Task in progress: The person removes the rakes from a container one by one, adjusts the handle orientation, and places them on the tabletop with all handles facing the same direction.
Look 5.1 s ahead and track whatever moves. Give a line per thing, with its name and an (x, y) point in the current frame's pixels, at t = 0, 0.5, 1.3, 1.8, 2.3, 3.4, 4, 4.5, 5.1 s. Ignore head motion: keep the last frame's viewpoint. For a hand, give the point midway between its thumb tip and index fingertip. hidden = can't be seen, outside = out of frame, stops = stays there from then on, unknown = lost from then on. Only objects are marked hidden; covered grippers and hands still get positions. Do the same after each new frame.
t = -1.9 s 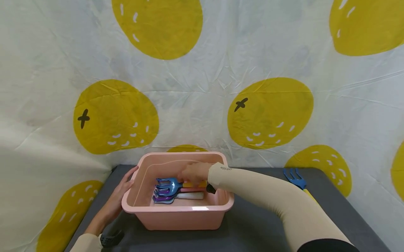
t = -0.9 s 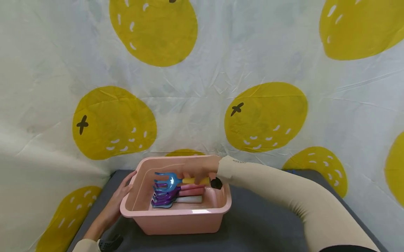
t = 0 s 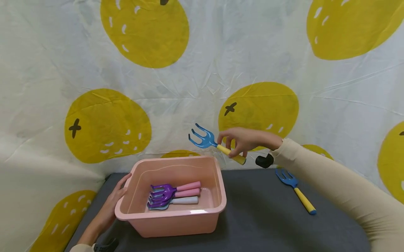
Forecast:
blue rake with yellow handle: (217, 145) (241, 154) (275, 182) (283, 192) (282, 192) (274, 180) stops
right hand: (227, 152) (250, 161) (281, 188) (289, 198) (290, 197) (263, 158) (228, 144) (199, 154) (181, 184)

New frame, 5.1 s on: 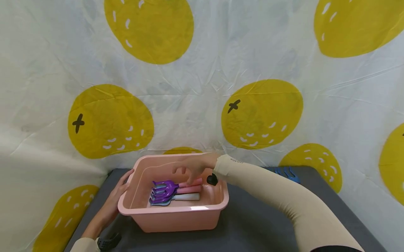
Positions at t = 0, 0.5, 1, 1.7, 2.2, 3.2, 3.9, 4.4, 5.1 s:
purple rake with pink handle: (178, 185) (177, 186) (178, 187) (179, 180) (189, 163) (237, 151) (262, 176) (270, 190) (273, 193)
right hand: (183, 182) (185, 187) (185, 187) (191, 181) (200, 167) (246, 159) (268, 182) (275, 198) (277, 198)

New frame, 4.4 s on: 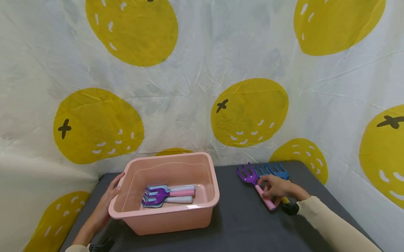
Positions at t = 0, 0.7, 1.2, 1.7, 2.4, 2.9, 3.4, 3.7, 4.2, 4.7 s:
purple rake with pink handle: (256, 185) (258, 188) (258, 189) (255, 198) stops
right hand: (265, 193) (267, 193) (267, 194) (258, 175) (231, 152) (198, 155) (172, 183) (176, 191) (178, 195) (177, 196)

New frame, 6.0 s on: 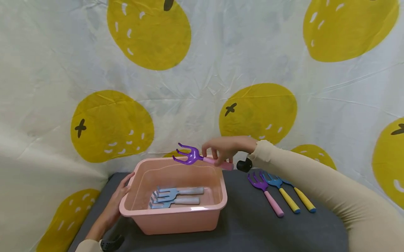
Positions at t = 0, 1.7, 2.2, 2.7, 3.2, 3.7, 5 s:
purple rake with pink handle: (203, 159) hidden hidden (335, 236) (333, 230) stops

